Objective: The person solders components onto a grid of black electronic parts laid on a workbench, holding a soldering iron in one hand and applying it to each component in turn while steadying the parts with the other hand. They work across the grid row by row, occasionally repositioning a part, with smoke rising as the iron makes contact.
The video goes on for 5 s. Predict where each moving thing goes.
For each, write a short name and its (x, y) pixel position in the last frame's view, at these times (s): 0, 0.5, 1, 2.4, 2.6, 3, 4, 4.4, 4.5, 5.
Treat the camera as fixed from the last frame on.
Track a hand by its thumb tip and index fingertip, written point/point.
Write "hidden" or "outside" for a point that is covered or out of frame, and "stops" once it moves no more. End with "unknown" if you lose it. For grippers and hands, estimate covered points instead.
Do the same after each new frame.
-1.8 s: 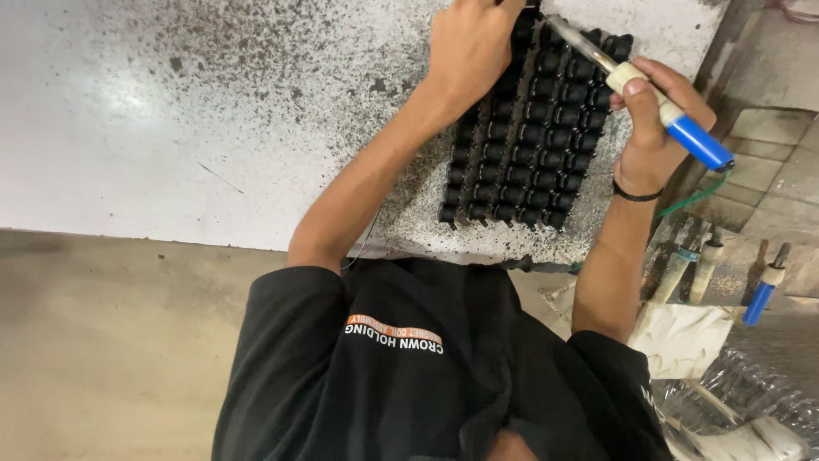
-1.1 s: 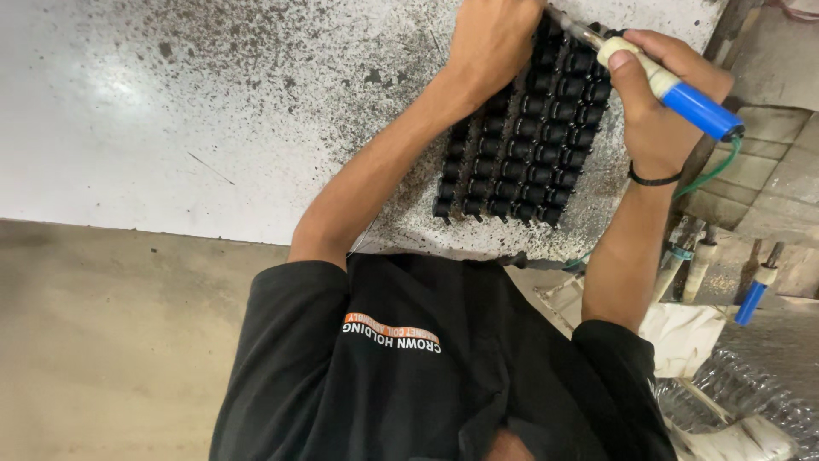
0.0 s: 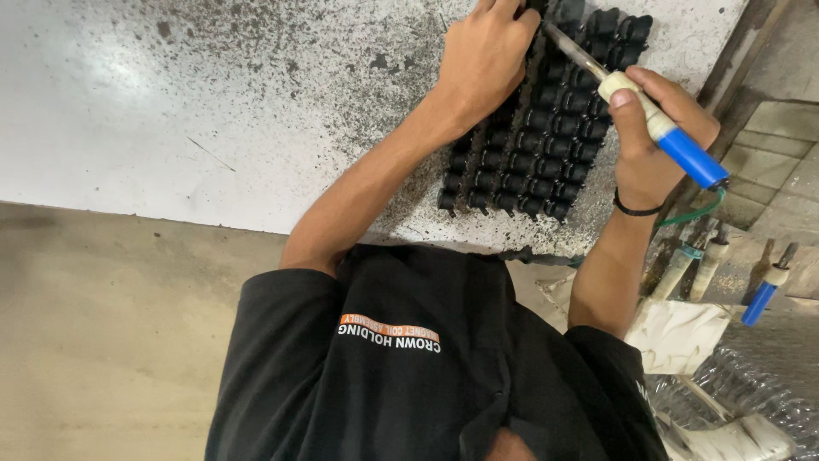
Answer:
blue-handled soldering iron: (640, 106) (644, 105) (642, 111) (617, 133) (614, 137) (648, 159) (602, 173) (605, 196) (601, 193) (588, 191)
left hand: (512, 40)/(523, 23) (515, 48)/(527, 26) (524, 42)/(534, 25) (505, 69)/(517, 53) (511, 72)/(523, 56) (500, 59)/(508, 40) (516, 98)/(526, 80) (490, 117)/(503, 95) (494, 115)/(507, 97) (506, 125)/(509, 111)
right hand: (621, 94)/(637, 74) (627, 90)/(637, 70) (621, 97)/(638, 73) (604, 118)/(617, 104) (598, 119)/(613, 104) (637, 145)/(643, 125) (588, 159)/(605, 145) (601, 186)/(609, 167) (595, 184)/(604, 166) (575, 176)/(590, 159)

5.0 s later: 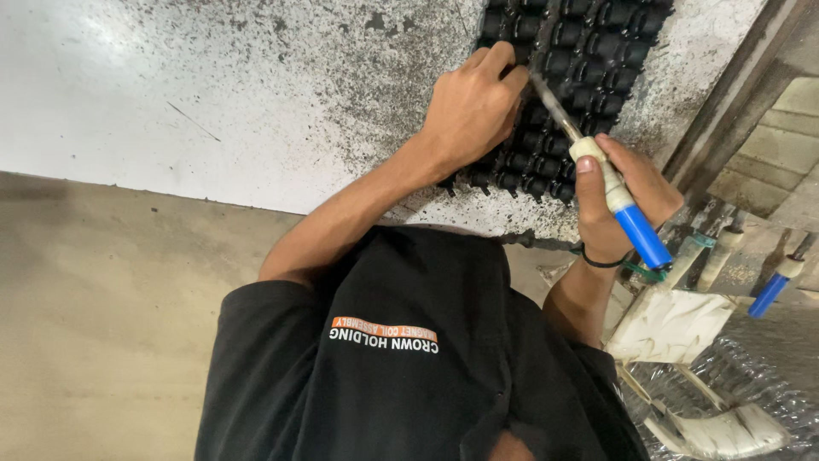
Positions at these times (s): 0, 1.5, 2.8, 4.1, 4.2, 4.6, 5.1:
blue-handled soldering iron: (601, 173) (580, 205) (570, 228) (551, 244) (551, 244) (569, 252) (547, 258)
thin solder wire: (527, 73) (521, 100) (515, 125) (498, 139) (500, 139) (491, 150) (480, 162)
left hand: (511, 96)/(516, 79) (507, 119)/(514, 103) (508, 134)/(508, 126) (483, 162)/(488, 149) (487, 160)/(490, 149) (466, 158)/(475, 139) (465, 176)/(471, 165)
right hand: (587, 155)/(606, 135) (565, 191)/(583, 176) (558, 215)/(578, 195) (538, 227)/(555, 210) (536, 229)/(553, 211) (562, 243)/(574, 224) (535, 245)/(549, 226)

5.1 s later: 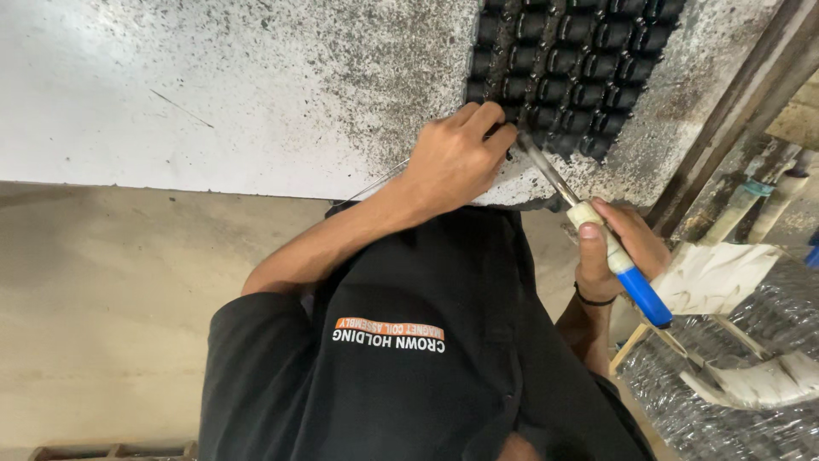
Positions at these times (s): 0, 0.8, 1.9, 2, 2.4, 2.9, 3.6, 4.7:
blue-handled soldering iron: (600, 236) (631, 216) (643, 188) (659, 205) (593, 264) (583, 264) (574, 264) (516, 269)
thin solder wire: (516, 128) (542, 87) (502, 121) (486, 123) (496, 162) (502, 157) (459, 159) (452, 163)
left hand: (499, 146)/(506, 132) (513, 109)/(529, 91) (473, 138)/(487, 118) (456, 140)/(469, 122) (471, 178)/(488, 160) (485, 170)/(494, 160) (431, 178)/(448, 161) (437, 179)/(445, 164)
right hand: (586, 221)/(601, 197) (628, 208)/(639, 182) (629, 167)/(638, 159) (656, 182)/(659, 173) (589, 256)/(600, 238) (568, 246)/(583, 230) (568, 256)/(580, 234) (506, 253)/(521, 238)

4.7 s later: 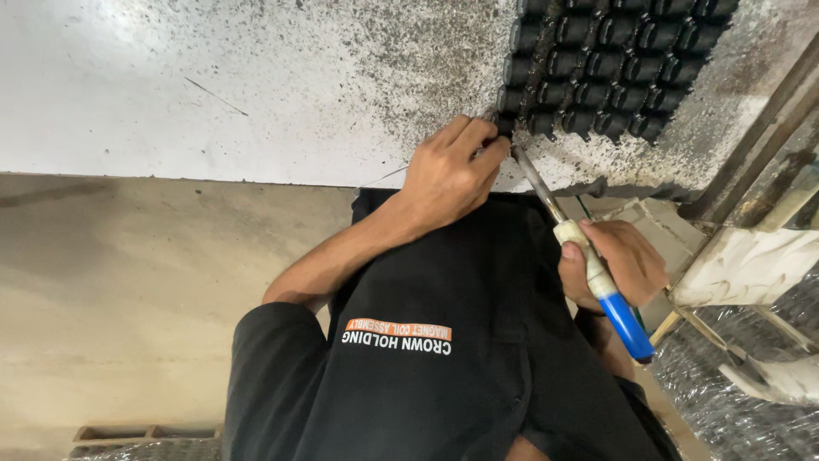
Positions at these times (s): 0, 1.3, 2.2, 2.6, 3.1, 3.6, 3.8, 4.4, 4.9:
blue-handled soldering iron: (584, 256) (609, 229) (643, 204) (626, 198) (645, 199) (669, 166) (663, 156) (653, 164) (691, 144)
thin solder wire: (512, 143) (524, 111) (535, 74) (539, 78) (548, 84) (550, 32) (555, 35) (561, 39) outside
left hand: (494, 161)/(504, 144) (502, 133)/(513, 111) (506, 84)/(528, 61) (519, 94)/(530, 75) (530, 98)/(544, 78) (522, 43)/(542, 21) (532, 49)/(541, 33) (545, 56)/(551, 38) (533, 9)/outside
right hand: (572, 239)/(588, 223) (595, 210)/(610, 187) (637, 190)/(648, 166) (610, 183)/(630, 157) (632, 185)/(653, 161) (662, 148)/(674, 125) (649, 136)/(665, 111) (640, 149)/(665, 126) (682, 125)/(700, 101)

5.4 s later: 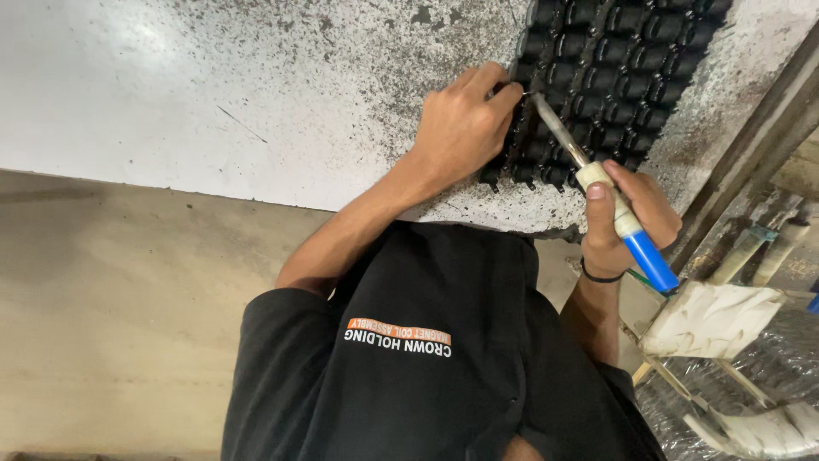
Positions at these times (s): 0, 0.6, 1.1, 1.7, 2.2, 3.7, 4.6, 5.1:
blue-handled soldering iron: (609, 200) (587, 199) (760, 317) (804, 248) stops
cream soldering iron with teal collar: (763, 233) (763, 233) (763, 233) (750, 248) (660, 272) (600, 130) (627, 99) (618, 94)
thin solder wire: (527, 93) (533, 99) (659, 296) (644, 301) (675, 316) (543, 38) (550, 8) (551, 7)
left hand: (506, 104)/(512, 92) (521, 111)/(524, 102) (618, 281)/(657, 286) (640, 297)/(644, 296) (662, 304)/(675, 306) (510, 57)/(530, 38) (511, 21)/outside (528, 36)/(543, 10)
right hand: (594, 180)/(612, 164) (578, 194)/(602, 175) (786, 330)/(813, 324) (754, 274)/(776, 277) (663, 294)/(694, 294) (605, 135)/(626, 105) (640, 108)/(650, 75) (630, 106)/(650, 71)

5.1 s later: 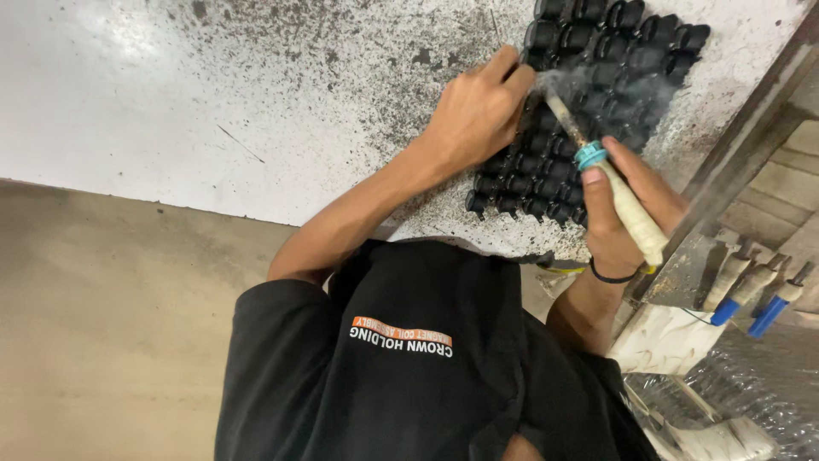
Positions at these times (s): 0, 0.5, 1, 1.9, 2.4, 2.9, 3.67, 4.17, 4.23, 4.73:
cream soldering iron with teal collar: (590, 156) (608, 151) (591, 149) (614, 128) (596, 123) (630, 113) (617, 94) (622, 96) (635, 100) (651, 69)
thin solder wire: (536, 77) (538, 54) (536, 70) (548, 46) (557, 48) (561, 36) (566, 18) (563, 27) (566, 21) outside
left hand: (515, 98)/(529, 79) (507, 59)/(532, 38) (508, 85)/(522, 69) (515, 55)/(531, 43) (526, 67)/(544, 47) outside (534, 45)/(548, 22) (535, 41)/(546, 23) (531, 40)/(545, 20) outside
right hand: (599, 171)/(617, 144) (620, 161)/(629, 133) (598, 156)/(616, 131) (627, 141)/(636, 112) (606, 140)/(624, 118) (646, 132)/(656, 102) (627, 108)/(643, 76) (637, 113)/(650, 81) (648, 115)/(663, 83) (670, 83)/(681, 48)

